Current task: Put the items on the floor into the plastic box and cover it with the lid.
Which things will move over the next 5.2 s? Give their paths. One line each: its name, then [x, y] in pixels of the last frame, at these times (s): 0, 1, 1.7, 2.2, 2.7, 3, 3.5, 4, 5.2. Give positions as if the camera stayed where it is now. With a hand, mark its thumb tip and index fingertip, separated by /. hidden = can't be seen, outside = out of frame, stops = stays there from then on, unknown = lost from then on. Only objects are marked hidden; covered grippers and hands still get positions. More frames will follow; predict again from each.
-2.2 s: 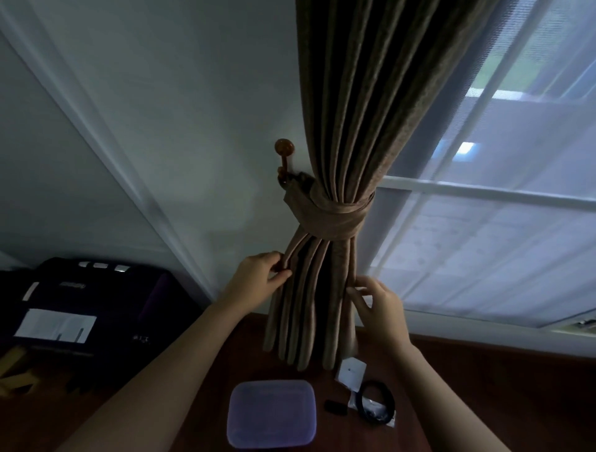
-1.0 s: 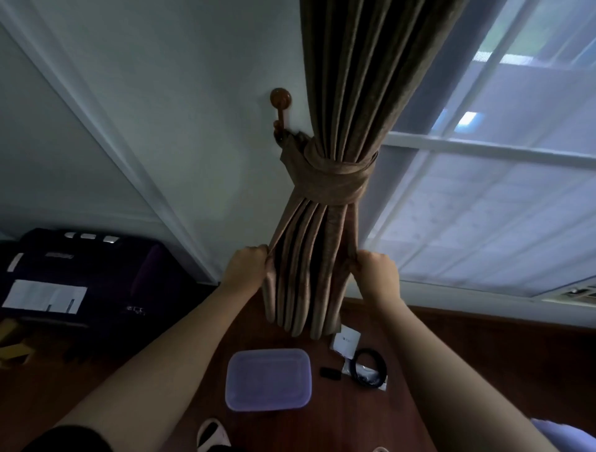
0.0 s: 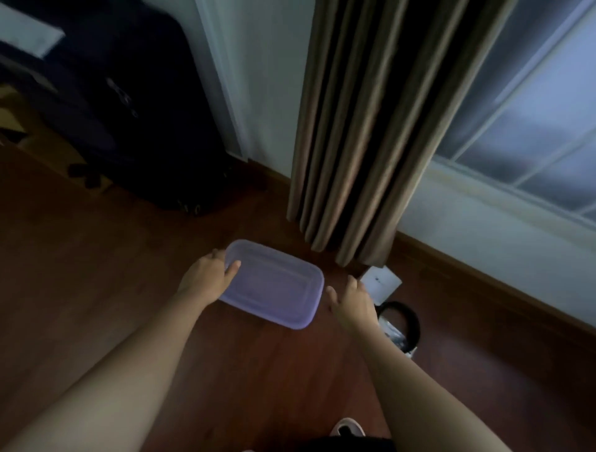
translucent purple plastic box: [271, 286] [317, 346] [374, 382] [368, 375] [370, 375] [367, 372] [367, 372] [367, 372] [366, 377]
translucent purple lid: [271, 282] [319, 346] [384, 389] [380, 385] [386, 389] [444, 371] [490, 382] [475, 365] [478, 381]
small white cardboard box: [380, 283] [380, 283] [380, 283] [380, 283] [380, 283] [380, 283] [380, 283] [380, 283] [370, 301]
left hand: [235, 259]/[221, 248] [277, 325]/[276, 307] [355, 354]/[338, 328] [357, 341]/[344, 330] [364, 339]/[353, 329] [394, 328]/[392, 311] [390, 381]/[391, 338] [396, 334]/[392, 308] [365, 307]/[364, 286]
right hand: [332, 285]/[352, 277] [366, 365]/[389, 350] [431, 413]/[451, 398] [438, 403]/[447, 392] [451, 412]/[465, 400] [510, 426]/[519, 419] [506, 434]/[515, 448] [483, 403]/[497, 420] [439, 400]/[447, 371]

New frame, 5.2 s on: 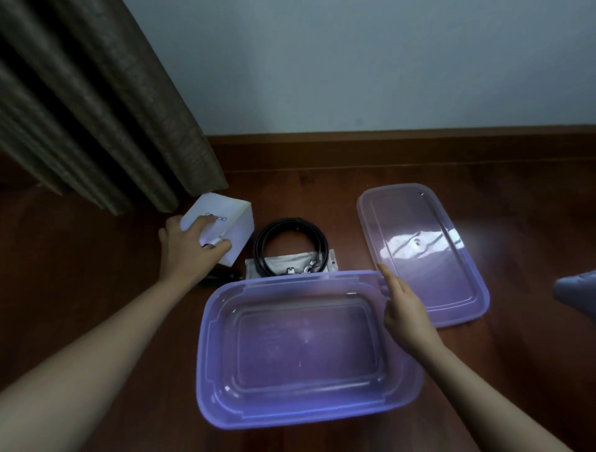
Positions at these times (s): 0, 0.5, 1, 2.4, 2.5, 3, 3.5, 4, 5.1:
translucent purple plastic box: [307, 349] [314, 343] [313, 344] [307, 372] [306, 367] [300, 349] stops
small white cardboard box: [220, 226] [292, 324] [285, 338] [263, 336] stops
coiled black belt: [291, 249] [291, 249] [291, 249] [291, 244] [291, 236] [361, 325] [342, 322] [346, 325] [341, 336]
left hand: [224, 242]/[214, 217] [294, 368]/[285, 316] [256, 404]/[303, 331] [312, 272]/[306, 258] [311, 265]/[306, 252] [356, 368]/[361, 359] [330, 357]/[335, 353] [302, 265]/[316, 252] [269, 246]/[269, 249]
right hand: [394, 307]/[380, 262] [394, 304]/[380, 263] [395, 303]/[375, 267] [396, 316]/[379, 287] [394, 306]/[377, 281] [385, 299]/[375, 284] [388, 290]/[379, 270] [389, 292]/[373, 272] [388, 296]/[373, 271]

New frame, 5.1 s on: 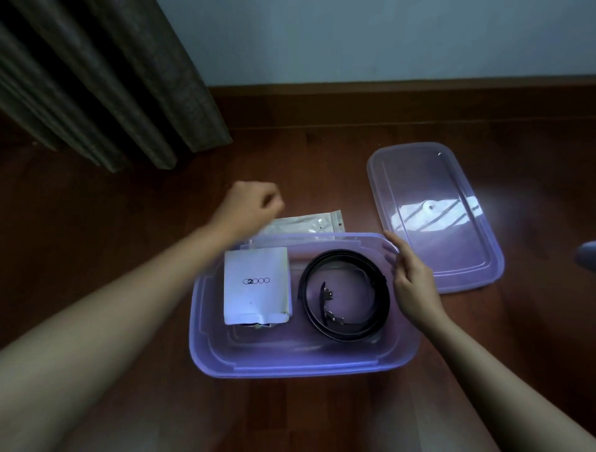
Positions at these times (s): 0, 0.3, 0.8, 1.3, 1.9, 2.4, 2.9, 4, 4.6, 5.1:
translucent purple lid: [433, 213] [433, 213] [433, 213] [433, 213] [433, 213] [433, 213] [433, 213] [436, 173] [312, 291] [303, 292]
small black cylinder: [223, 235] [223, 235] [262, 226] [341, 296] [338, 293] [338, 293] [338, 293] [338, 293] hidden hidden
flat white plastic packet: [300, 226] [300, 226] [300, 226] [300, 226] [308, 218] [363, 266] [336, 261] [336, 268] stops
left hand: [272, 204]/[273, 208] [231, 240]/[234, 228] [279, 244]/[281, 212] [332, 285]/[337, 284] [289, 229]/[291, 215] [333, 272]/[353, 259] [335, 291]/[333, 262] [249, 185]/[255, 174] [228, 256]/[220, 230] [220, 258]/[214, 234]
right hand: [397, 259]/[383, 233] [397, 260]/[382, 234] [398, 258]/[382, 232] [397, 256]/[384, 231] [396, 255]/[386, 230] [412, 259]/[404, 234] [369, 292]/[361, 267] [475, 232]/[494, 222] [416, 309]/[422, 274] [403, 304]/[409, 276]

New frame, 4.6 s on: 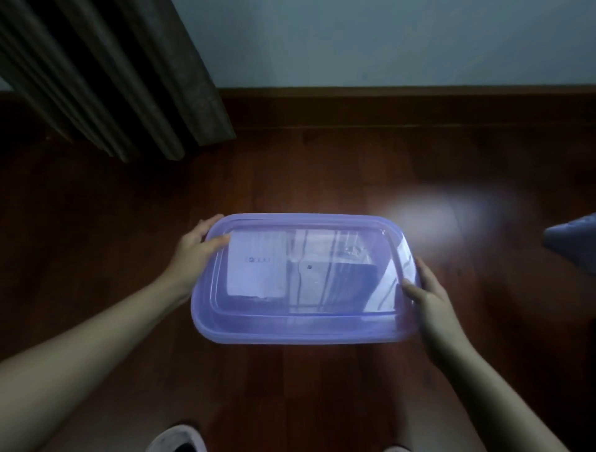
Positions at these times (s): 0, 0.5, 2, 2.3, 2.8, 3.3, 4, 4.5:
translucent purple plastic box: [303, 284] [297, 283] [148, 258] outside outside outside outside outside
translucent purple lid: [307, 272] [299, 274] [152, 251] outside outside outside outside outside
left hand: [233, 235]/[225, 214] [224, 238]/[218, 218] [37, 279]/[57, 293] outside outside outside outside outside
right hand: [399, 283]/[406, 255] [389, 280]/[394, 257] [215, 247]/[238, 230] [34, 193]/[96, 192] outside/[49, 173] [35, 169]/[66, 176] [47, 161]/[87, 166] outside/[9, 150]

